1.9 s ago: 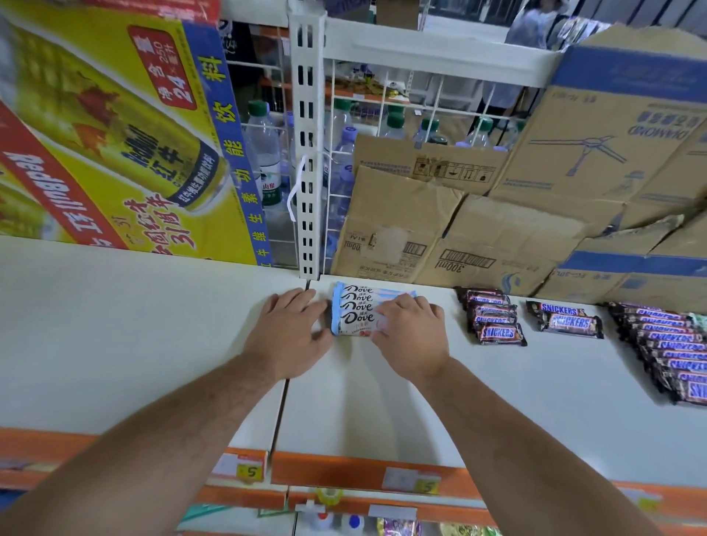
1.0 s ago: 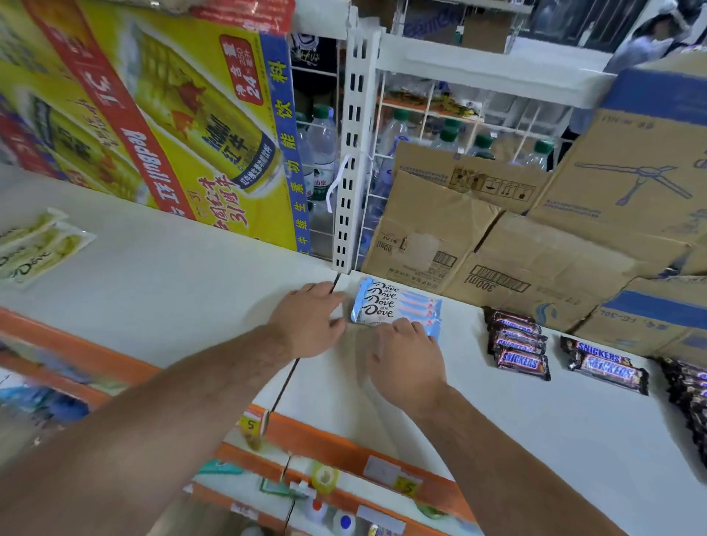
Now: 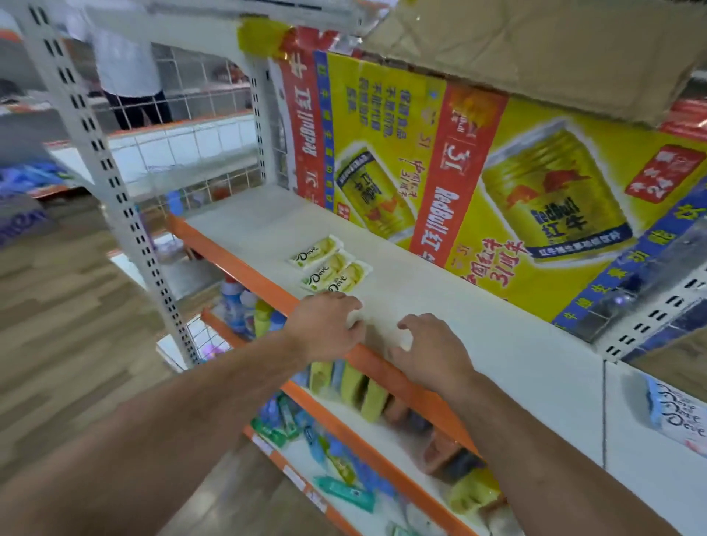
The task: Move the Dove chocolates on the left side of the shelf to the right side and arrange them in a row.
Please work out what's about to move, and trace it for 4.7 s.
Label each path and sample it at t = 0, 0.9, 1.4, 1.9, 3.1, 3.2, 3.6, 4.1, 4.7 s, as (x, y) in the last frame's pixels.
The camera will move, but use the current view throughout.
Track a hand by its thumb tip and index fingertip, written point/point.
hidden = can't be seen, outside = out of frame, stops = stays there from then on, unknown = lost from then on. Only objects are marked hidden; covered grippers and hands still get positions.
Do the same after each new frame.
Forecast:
yellow Dove bar: (326, 272) (357, 261) (388, 275) (489, 322) (529, 330) stops
yellow Dove bar: (346, 281) (362, 293) (385, 314) (468, 362) (541, 394) (543, 388) (533, 341) (530, 337) (525, 335)
left hand: (361, 320)/(359, 304) (352, 279)/(349, 268) (367, 280)/(374, 268) (464, 322)/(480, 308) (501, 333)/(507, 306) (491, 329)/(492, 303) (488, 329)/(488, 304) (486, 328)/(488, 303) (481, 325)/(480, 307)
right hand: (392, 345)/(397, 325) (370, 300)/(374, 287) (385, 323)/(394, 316) (474, 373)/(479, 351) (559, 412)/(552, 387) (555, 403)/(550, 380) (545, 354)/(546, 334) (536, 347)/(538, 329) (519, 364)/(514, 346)

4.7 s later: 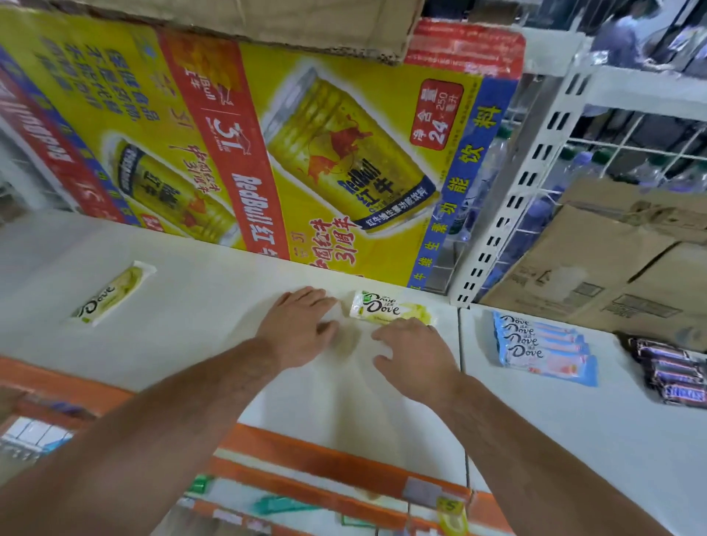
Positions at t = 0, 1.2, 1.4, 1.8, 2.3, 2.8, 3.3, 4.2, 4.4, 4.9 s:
yellow Dove bar: (392, 303) (392, 303) (392, 303) (392, 303) (392, 303) (392, 303) (392, 303) (377, 312) (370, 319) (381, 319)
yellow Dove bar: (391, 312) (391, 312) (391, 312) (391, 312) (391, 312) (391, 312) (391, 312) (376, 319) (369, 325) (380, 325)
yellow Dove bar: (113, 293) (111, 304) (111, 308) (149, 322) (288, 338) (381, 321) (377, 319) (374, 329) (367, 334) (378, 333)
left hand: (333, 322)/(333, 298) (36, 290)/(47, 274) (43, 289)/(56, 277) (119, 286)/(131, 271) (252, 308)/(262, 290) (325, 323)/(327, 305) (323, 324)/(327, 303) (338, 330)/(328, 298) (344, 338)/(338, 294) (348, 331)/(347, 309)
right hand: (376, 354)/(371, 333) (106, 313)/(102, 282) (104, 314)/(115, 289) (137, 339)/(158, 316) (278, 352)/(296, 330) (382, 334)/(390, 312) (379, 332)/(388, 307) (395, 341)/(393, 318) (383, 347)/(384, 323) (401, 346)/(409, 322)

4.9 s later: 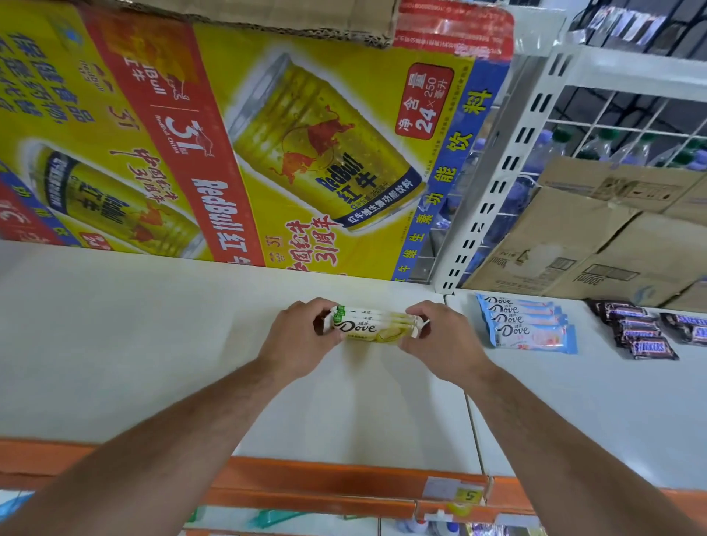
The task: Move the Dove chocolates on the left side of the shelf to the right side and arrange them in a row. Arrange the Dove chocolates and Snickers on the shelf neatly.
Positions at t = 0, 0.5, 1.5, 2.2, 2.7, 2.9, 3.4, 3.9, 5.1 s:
stack of blue Dove bars: (527, 324) (527, 324) (527, 324) (527, 324) (527, 324) (527, 324) (516, 318) (513, 327) (507, 300)
yellow Dove bar: (374, 316) (368, 308) (355, 270) stops
yellow Dove bar: (374, 323) (368, 314) (354, 278) stops
yellow Dove bar: (373, 332) (366, 323) (353, 286) stops
left hand: (342, 334)/(338, 310) (336, 325)/(334, 308) (326, 282)/(319, 271) (350, 318)/(348, 295) (422, 360)/(420, 343) (458, 348)/(461, 327) (516, 339)/(491, 298) (523, 343)/(497, 294) (496, 306)/(475, 280)
right hand: (399, 342)/(404, 317) (393, 330)/(394, 316) (377, 295)/(384, 284) (393, 316)/(400, 297) (443, 357)/(437, 342) (477, 351)/(472, 337) (548, 352)/(527, 308) (538, 342)/(531, 312) (528, 311)/(536, 291)

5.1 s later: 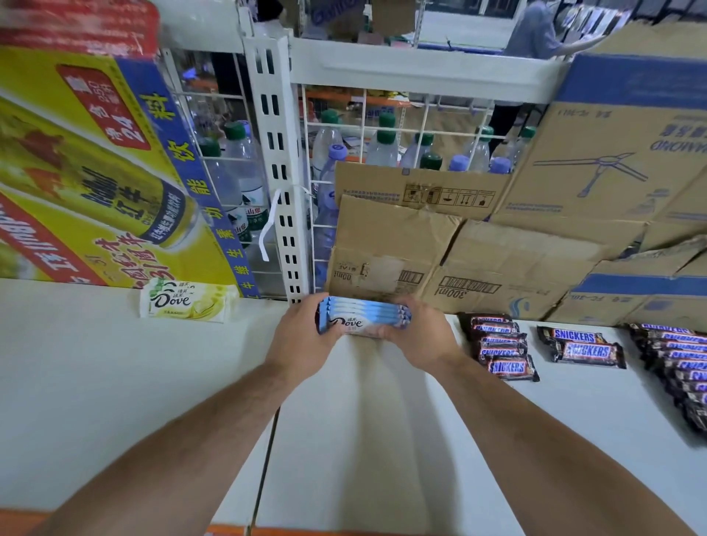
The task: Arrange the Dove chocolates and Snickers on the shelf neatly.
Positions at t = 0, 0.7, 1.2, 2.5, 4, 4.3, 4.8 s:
stack of small Snickers bars: (500, 347) (500, 347) (500, 347) (492, 348) (491, 367) (491, 366) (480, 338)
left hand: (342, 323)/(326, 295) (334, 321)/(324, 298) (390, 399)/(395, 374) (500, 379)/(464, 322) (498, 385)/(489, 341) (491, 383)/(491, 342) (473, 351)/(471, 313)
right hand: (367, 329)/(392, 305) (369, 323)/(392, 313) (414, 398)/(420, 380) (511, 379)/(497, 326) (527, 390)/(527, 360) (520, 387)/(533, 360) (501, 353)/(501, 329)

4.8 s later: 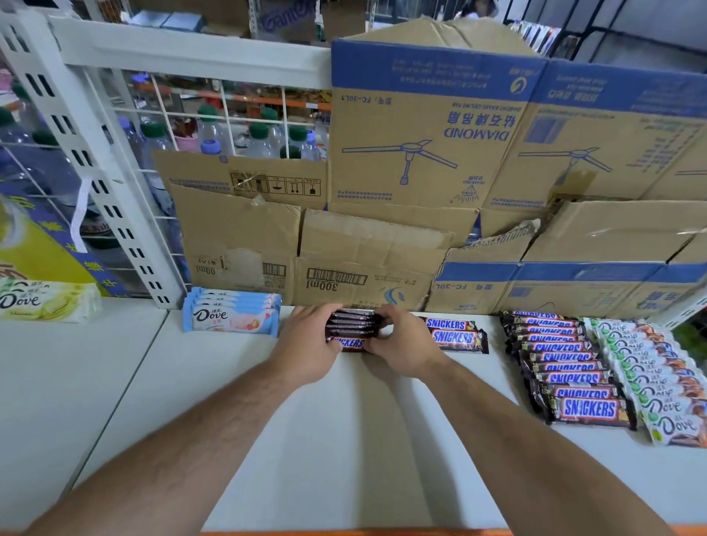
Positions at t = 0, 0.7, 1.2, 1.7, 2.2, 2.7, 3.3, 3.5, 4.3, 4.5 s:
stack of small Snickers bars: (355, 329) (351, 315) (350, 316) stops
pair of Snickers bars: (451, 335) (451, 335) (451, 335) (451, 335) (451, 335) (441, 330) (442, 340) (437, 337) (433, 317) (431, 317)
left hand: (337, 341)/(339, 303) (330, 325)/(326, 306) (333, 324)/(325, 313) (336, 333)/(325, 306) (392, 384)/(396, 377) (433, 348)/(411, 311) (430, 347)/(424, 324) (424, 343)/(418, 323) (413, 346)/(415, 317) (415, 348)/(413, 316)
right hand: (364, 342)/(370, 319) (362, 325)/(374, 310) (363, 327)/(380, 312) (368, 333)/(384, 318) (415, 374)/(415, 369) (453, 343)/(454, 327) (467, 349)/(465, 338) (461, 341)/(461, 334) (446, 323)/(450, 314) (443, 320)/(453, 308)

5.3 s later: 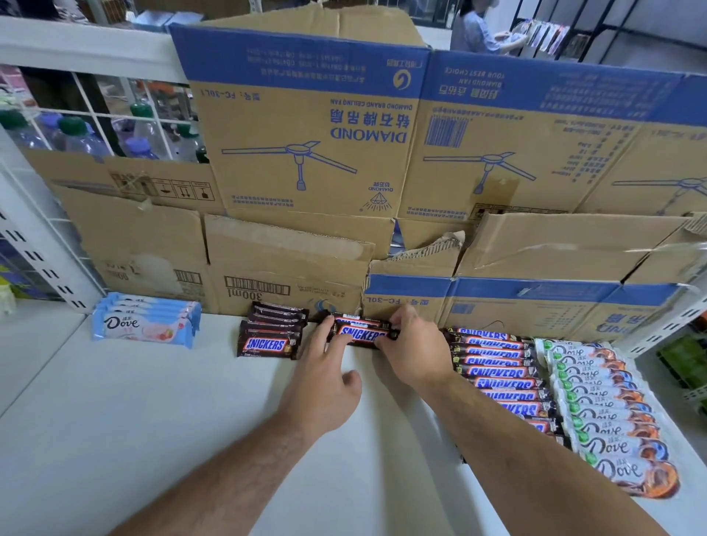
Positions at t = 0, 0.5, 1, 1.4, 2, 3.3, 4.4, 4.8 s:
long row of Snickers bars: (500, 386) (500, 386) (500, 386) (500, 386) (500, 386) (496, 398) (471, 444) (467, 432)
left hand: (347, 376)/(348, 339) (347, 377)/(345, 343) (344, 374)/(343, 343) (347, 376)/(346, 350) (358, 391)/(360, 367) (509, 457)/(489, 354) (463, 513)/(456, 374) (468, 497)/(457, 368)
right hand: (378, 335)/(394, 322) (377, 331)/(397, 323) (372, 332)/(396, 325) (372, 334)/(396, 326) (389, 372)/(400, 351) (476, 354)/(483, 332) (488, 403)/(482, 366) (470, 404)/(470, 365)

